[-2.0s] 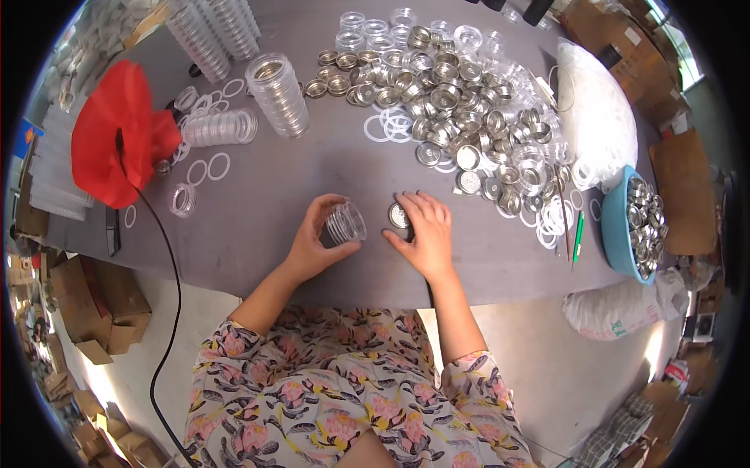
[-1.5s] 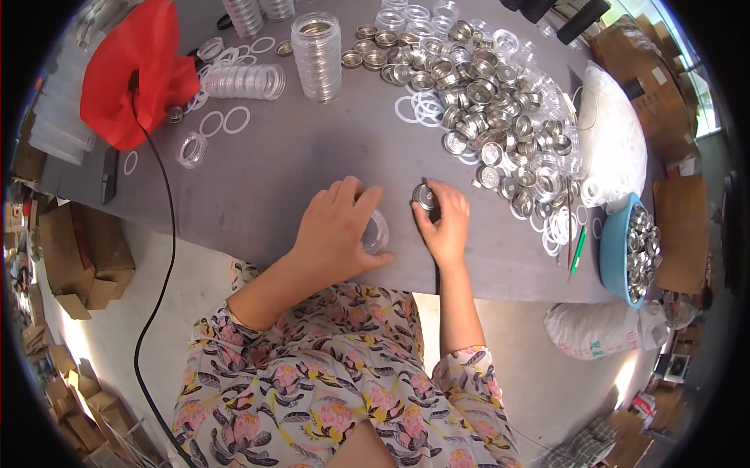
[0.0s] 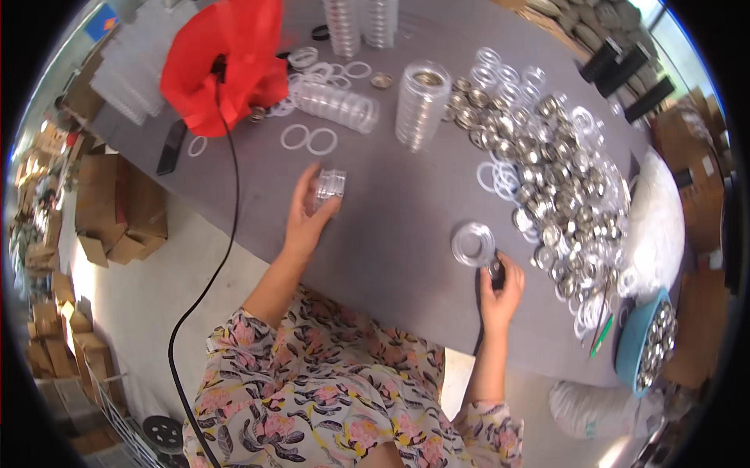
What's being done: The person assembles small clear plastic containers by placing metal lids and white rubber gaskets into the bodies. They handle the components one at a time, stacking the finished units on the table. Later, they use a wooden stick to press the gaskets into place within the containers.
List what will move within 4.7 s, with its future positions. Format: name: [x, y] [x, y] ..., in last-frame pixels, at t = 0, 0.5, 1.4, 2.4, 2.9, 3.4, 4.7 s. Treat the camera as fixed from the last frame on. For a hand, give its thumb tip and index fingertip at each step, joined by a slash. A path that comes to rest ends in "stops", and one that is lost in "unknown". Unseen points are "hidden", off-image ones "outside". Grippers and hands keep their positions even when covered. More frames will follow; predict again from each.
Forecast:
clear plastic ring lid: [330, 187] [409, 256] [402, 265] [395, 265] [397, 266] [415, 188] hidden
small metal strainer cup: [496, 271] [505, 280] [396, 260] [392, 264] [394, 265] [409, 184] hidden
tall stack of clear lids with metal inserts: [421, 105] [421, 105] [421, 105] [421, 105] [421, 105] [421, 105] [405, 33]
left hand: [327, 190]/[319, 163] [414, 275]/[414, 225] [390, 285]/[399, 271] [374, 285]/[384, 273] [372, 278]/[382, 268] [383, 210]/[393, 198] [423, 87]/[398, 51]
right hand: [483, 272]/[499, 256] [501, 282]/[511, 269] [417, 286]/[428, 265] [385, 284]/[412, 250] [384, 283]/[413, 249] [385, 280]/[430, 243] [412, 305]/[435, 270]

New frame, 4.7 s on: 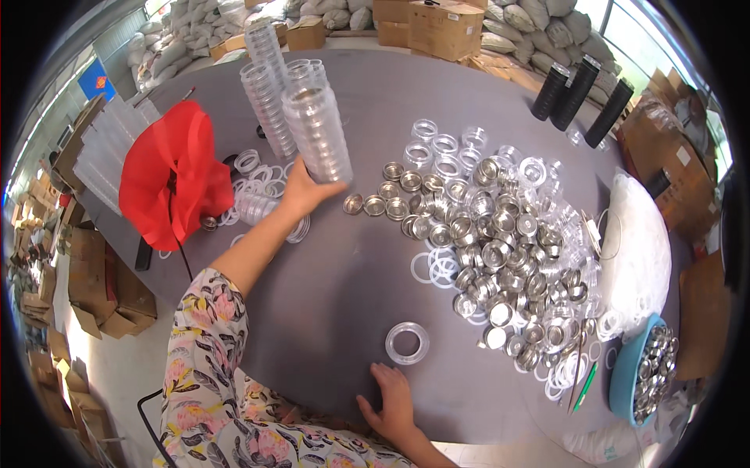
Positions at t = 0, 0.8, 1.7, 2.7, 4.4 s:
tall stack of clear lids with metal inserts: [319, 135] [306, 122] [303, 129] stops
stack of clear plastic lids: [262, 213] [262, 213] [276, 213] [303, 337] [373, 381]
left hand: [344, 187]/[320, 151] [326, 155]/[295, 144] [256, 227]/[249, 184] [293, 356]/[298, 308] [263, 220]/[254, 196]
right hand: [358, 398]/[374, 366] [362, 398]/[376, 369] [331, 369]/[340, 337] [315, 356]/[340, 324] [339, 397]/[378, 367]

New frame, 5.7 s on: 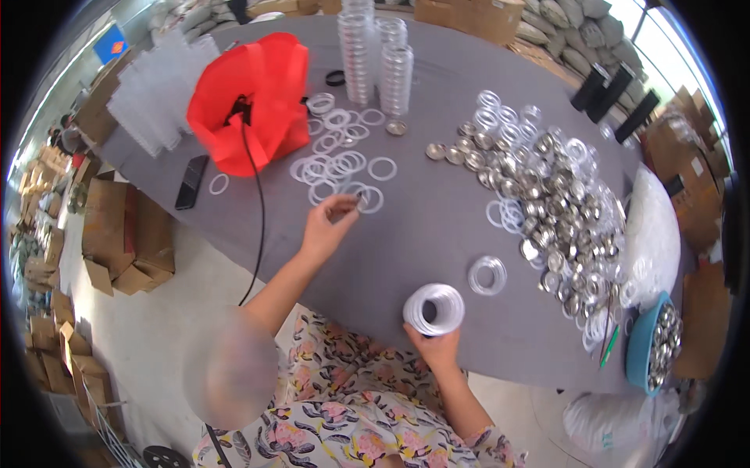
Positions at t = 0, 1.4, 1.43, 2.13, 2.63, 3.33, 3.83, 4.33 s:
stack of clear plastic lids: [434, 310] [403, 310] [404, 311] [431, 309] [476, 304] [430, 313] [431, 314] [461, 296]
small metal strainer cup: [435, 151] [435, 151] [433, 150] [404, 279] [432, 307] hidden hidden hidden
small metal strainer cup: [396, 128] [396, 128] [396, 128] [396, 128] [396, 128] [396, 128] [422, 161] [425, 299]
left hand: [351, 210]/[351, 198] [431, 173]/[431, 158] [431, 162]/[431, 147] [392, 295]/[396, 283] [415, 334]/[431, 317] [398, 169]/[394, 147] [409, 174]/[411, 168] [407, 317]/[421, 312]
right hand: [403, 327]/[445, 295] [416, 337]/[442, 308] [416, 337]/[442, 308] [408, 320]/[442, 278] [472, 306]/[494, 280] [400, 334]/[435, 294] [399, 334]/[441, 293] [463, 302]/[488, 273]

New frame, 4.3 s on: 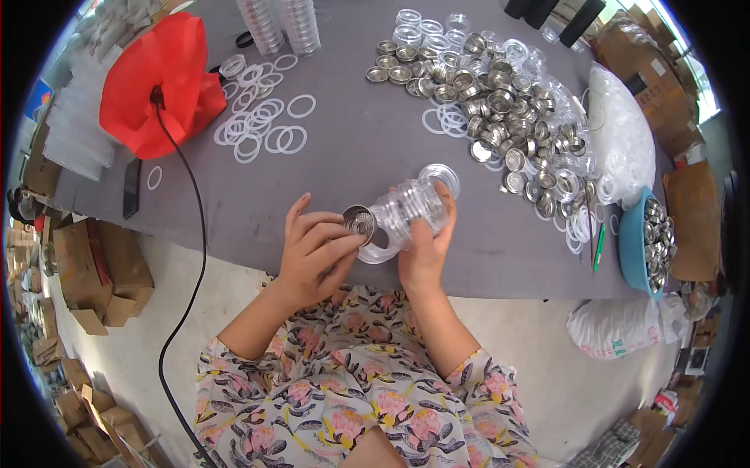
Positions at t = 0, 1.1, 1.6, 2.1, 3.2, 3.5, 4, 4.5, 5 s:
stack of clear plastic lids: [408, 213] [381, 231] [389, 226] [400, 216] [368, 210] [329, 114] [350, 113] stops
small metal strainer cup: [377, 75] [377, 75] [377, 75] [377, 75] [377, 75] [377, 75] [377, 75] [379, 77] [413, 132]
left hand: [351, 249]/[361, 239] [382, 266]/[367, 214] [383, 273]/[363, 211] [388, 273]/[369, 200] [374, 255]/[345, 167] [350, 139]/[308, 96] [363, 96]/[369, 74] [368, 98]/[378, 87] [405, 146]/[416, 132]
right hand: [409, 219]/[435, 183] [350, 257]/[394, 203] [367, 240]/[424, 192] [403, 221]/[437, 186] [400, 241]/[430, 181] [376, 250]/[392, 206] [381, 246]/[387, 210] [382, 235]/[385, 208] [389, 231]/[389, 206]

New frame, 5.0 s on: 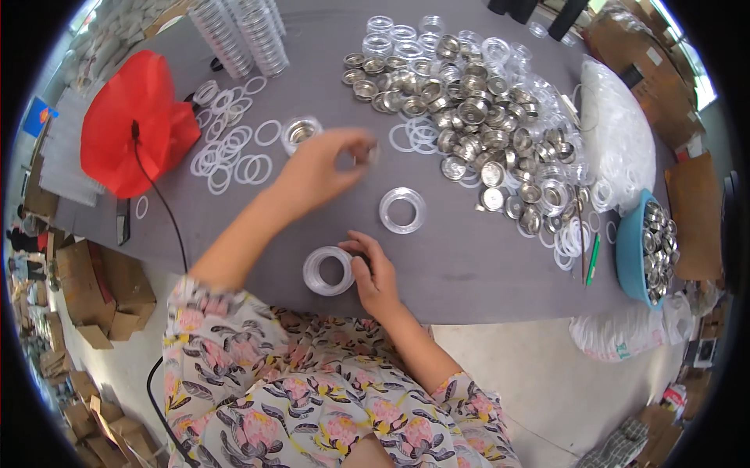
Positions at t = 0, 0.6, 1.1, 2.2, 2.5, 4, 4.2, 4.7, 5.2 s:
small metal strainer cup: [367, 154] [351, 253] [354, 245] hidden hidden hidden hidden hidden hidden
clear plastic ring lid: [329, 270] [357, 252] [356, 244] hidden hidden hidden hidden hidden hidden
small metal strainer cup: hidden hidden hidden hidden [391, 96] [313, 246] [323, 267] [338, 259] [329, 242]
clear plastic ring lid: hidden hidden hidden [329, 267] [332, 268] [336, 259] [341, 259] [342, 258] [330, 242]
left hand: [359, 171]/[368, 155] [346, 284]/[353, 263] [349, 278]/[346, 268] [345, 146]/[350, 126] [387, 120]/[394, 99] [329, 244]/[325, 231] [328, 267]/[331, 254] [338, 285]/[347, 272] [313, 254]/[321, 241]
right hand: [352, 259]/[351, 233] [384, 243]/[379, 226] [343, 276]/[364, 220] [322, 290]/[340, 239] [324, 293]/[339, 241] [327, 281]/[346, 232] [331, 278]/[347, 232] [338, 278]/[351, 233] [331, 280]/[352, 227]

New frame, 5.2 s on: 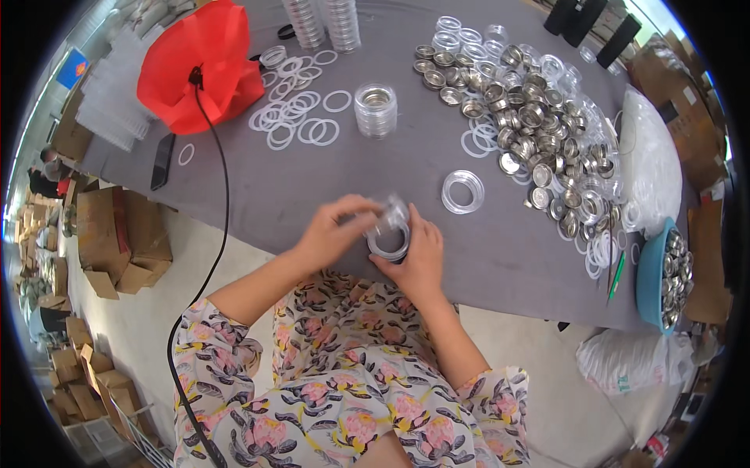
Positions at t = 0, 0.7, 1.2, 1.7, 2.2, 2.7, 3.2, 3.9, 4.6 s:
stack of clear plastic lids: [376, 110] [376, 110] [376, 110] [376, 110] [376, 110] [376, 110] [382, 101] [348, 46] [352, 39]
small metal strainer cup: [391, 214] [378, 90] [378, 90] [378, 90] [378, 90] hidden hidden hidden hidden
clear plastic ring lid: [393, 214] [378, 90] [378, 90] [378, 90] [378, 90] hidden hidden hidden hidden
small metal strainer cup: hidden [454, 96] [446, 155] [391, 235] [395, 233] [384, 76] [381, 79] [343, 31] [348, 25]
clear plastic ring lid: [388, 240] [387, 239] [389, 236] [389, 237] [392, 233] [384, 76] [381, 79] [343, 31] [348, 25]
left hand: [371, 224]/[381, 213] [439, 144]/[453, 124] [428, 181]/[437, 169] [379, 265]/[388, 244] [386, 263]/[394, 247] [378, 94]/[380, 85] [375, 106]/[376, 77] [368, 71]/[339, 55] [481, 129]/[490, 84]
right hand: [377, 257]/[411, 207] [370, 261]/[402, 210] [422, 244]/[436, 214] [428, 240]/[433, 214] [419, 238]/[426, 213] [422, 239]/[428, 215] [419, 247]/[420, 223] [409, 259]/[406, 237] [488, 260]/[486, 243]

